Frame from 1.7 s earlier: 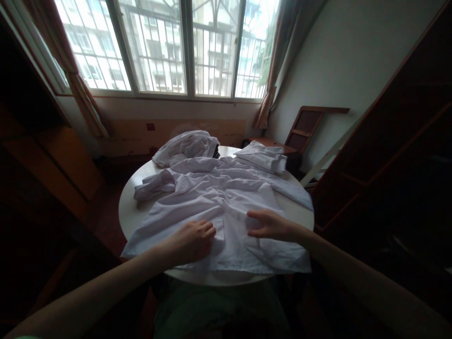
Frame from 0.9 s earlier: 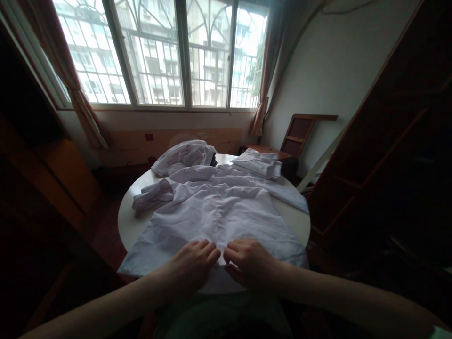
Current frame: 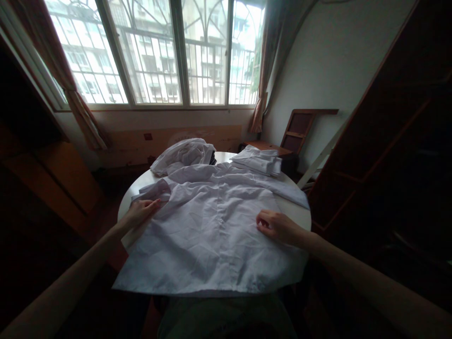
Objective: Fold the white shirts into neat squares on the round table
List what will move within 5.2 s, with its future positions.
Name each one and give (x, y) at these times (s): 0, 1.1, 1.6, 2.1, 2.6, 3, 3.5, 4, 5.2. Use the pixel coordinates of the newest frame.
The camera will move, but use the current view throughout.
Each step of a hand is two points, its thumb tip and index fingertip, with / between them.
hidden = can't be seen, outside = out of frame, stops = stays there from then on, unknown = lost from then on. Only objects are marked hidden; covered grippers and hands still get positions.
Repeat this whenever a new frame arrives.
white collared long-sleeved shirt: (219, 222) (220, 234) (225, 235) (230, 238) (230, 235) (229, 235) (230, 233) (231, 234) (231, 237)
left hand: (163, 201)/(158, 209) (158, 203)/(164, 195) (184, 224)/(198, 207) (221, 212)/(219, 224) (204, 192)/(205, 188) (195, 180)/(200, 182) (195, 177)/(196, 183) (201, 178)/(202, 176) (202, 177)/(201, 178)
right hand: (259, 225)/(259, 225) (234, 214)/(240, 218) (226, 180)/(228, 188) (214, 185)/(219, 187) (227, 178)/(228, 176) (226, 173)/(228, 176) (234, 176)/(232, 177) (239, 178)/(237, 177) (244, 177)/(241, 175)

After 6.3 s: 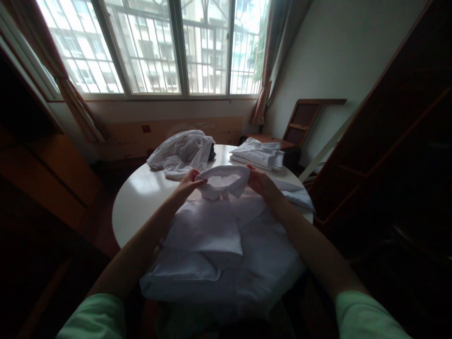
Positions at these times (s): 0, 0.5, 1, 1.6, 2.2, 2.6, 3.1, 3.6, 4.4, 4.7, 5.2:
left hand: (207, 182)/(201, 177) (198, 180)/(195, 180) (196, 183)/(193, 181) (197, 180)/(204, 183) (198, 178)/(193, 182) (202, 181)/(196, 182) (208, 186)/(205, 188) (205, 183)/(204, 183) (214, 190)/(213, 184) (218, 196)/(214, 194) (219, 193)/(218, 191)
right hand: (246, 169)/(246, 167) (236, 172)/(241, 172) (247, 177)/(243, 175) (246, 175)/(240, 179) (240, 177)/(242, 179) (238, 174)/(244, 176) (235, 188)/(235, 184) (232, 183)/(232, 182) (223, 189)/(226, 187) (222, 191)/(220, 188) (222, 191)/(223, 191)

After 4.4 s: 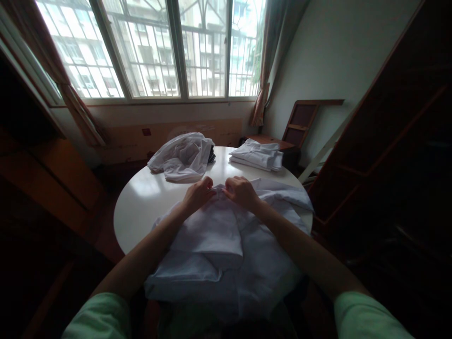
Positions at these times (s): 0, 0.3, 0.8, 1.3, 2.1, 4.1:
white collared long-sleeved shirt: (229, 239) (229, 239) (229, 240) (229, 238) (229, 237) (222, 214)
left hand: (214, 191)/(213, 186) (218, 197)/(214, 195) (219, 194)/(218, 192) (209, 186)/(207, 187) (202, 177)/(198, 177) (202, 165)/(204, 166)
right hand: (223, 191)/(226, 188) (222, 193)/(220, 189) (222, 192)/(222, 192) (231, 183)/(233, 184) (244, 167)/(244, 173) (275, 139)/(263, 136)

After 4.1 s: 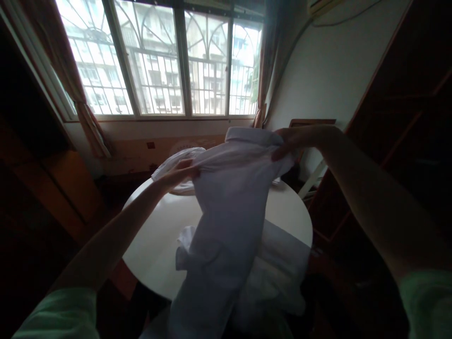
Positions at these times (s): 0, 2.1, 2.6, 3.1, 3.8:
white collared long-sleeved shirt: (225, 226) (208, 232) (219, 231) (215, 232) (215, 232)
left hand: (206, 179)/(208, 179) (162, 192)/(166, 196) (140, 203)/(141, 202) (147, 196)/(144, 195) (164, 236)/(159, 228)
right hand: (271, 157)/(260, 154) (250, 217)/(249, 219) (293, 181)/(297, 183) (267, 188)/(265, 183) (254, 240)/(257, 243)

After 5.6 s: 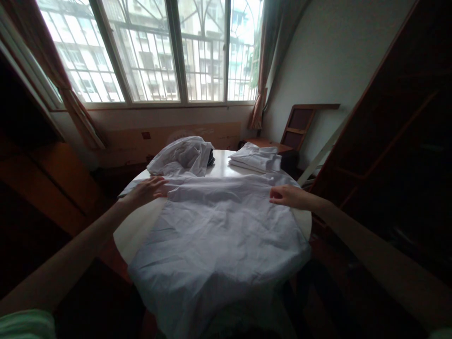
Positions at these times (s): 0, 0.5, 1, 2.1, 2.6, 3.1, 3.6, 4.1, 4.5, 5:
left hand: (163, 193)/(169, 184) (160, 199)/(159, 201) (183, 194)/(181, 193) (193, 199)/(190, 197) (195, 190)/(192, 189) (191, 179)/(189, 179) (210, 178)/(209, 168) (194, 185)/(191, 178) (163, 184)/(156, 190) (150, 189)/(143, 194)
right hand: (269, 202)/(272, 202) (269, 176)/(268, 176) (256, 183)/(249, 183) (243, 198)/(243, 200) (239, 190)/(241, 191) (240, 168)/(242, 166) (221, 171)/(219, 166) (233, 185)/(233, 180) (273, 180)/(277, 185) (277, 186)/(284, 189)

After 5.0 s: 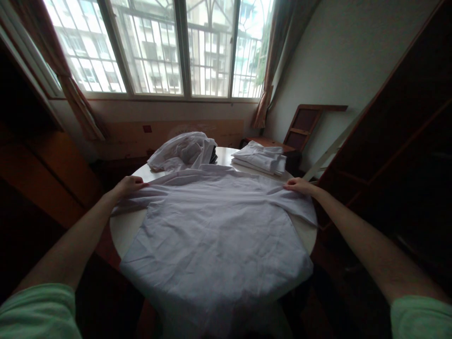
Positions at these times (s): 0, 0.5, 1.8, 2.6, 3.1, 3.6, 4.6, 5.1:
left hand: (149, 184)/(141, 189) (155, 197)/(159, 195) (151, 214)/(153, 214) (142, 173)/(150, 181) (182, 217)/(190, 203) (164, 207)/(164, 207) (165, 205)/(178, 200) (170, 193)/(175, 191)
right hand: (280, 187)/(288, 191) (269, 190)/(270, 191) (274, 201)/(269, 195) (274, 200)/(268, 194) (263, 176)/(254, 179) (239, 179)/(243, 182) (238, 180)/(238, 179) (295, 191)/(290, 191)

